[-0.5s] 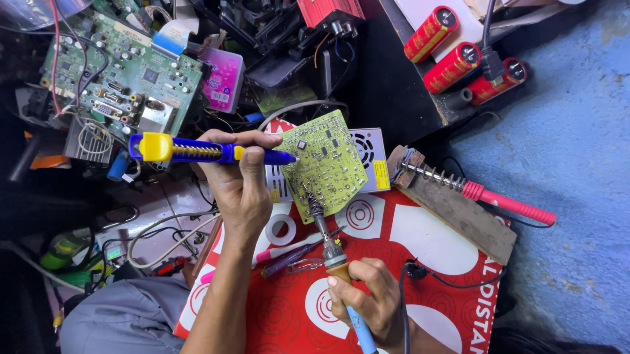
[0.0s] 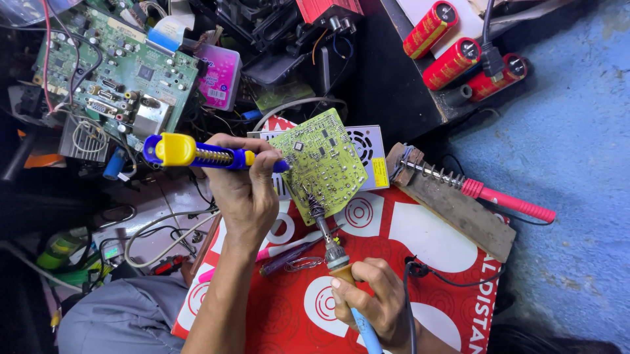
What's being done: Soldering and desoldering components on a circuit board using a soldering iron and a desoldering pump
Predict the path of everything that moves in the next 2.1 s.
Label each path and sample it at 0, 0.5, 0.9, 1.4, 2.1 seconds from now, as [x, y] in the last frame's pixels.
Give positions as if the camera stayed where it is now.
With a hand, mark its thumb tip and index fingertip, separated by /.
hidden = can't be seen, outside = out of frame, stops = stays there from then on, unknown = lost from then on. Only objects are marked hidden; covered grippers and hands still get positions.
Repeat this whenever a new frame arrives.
blue and yellow desoldering pump: [212, 156] [273, 138] [267, 138] [233, 143] [239, 140]
yellow-green circuit board: [320, 165] [319, 165] [319, 168] [311, 162] [301, 143]
left hand: [268, 147]/[253, 149] [296, 157]/[271, 132] [296, 161]/[263, 156] [271, 151]/[261, 149] [263, 156]/[255, 168]
right hand: [339, 287]/[337, 282] [337, 286]/[335, 282] [340, 291]/[341, 283] [344, 295]/[346, 288] [339, 284]/[344, 270]

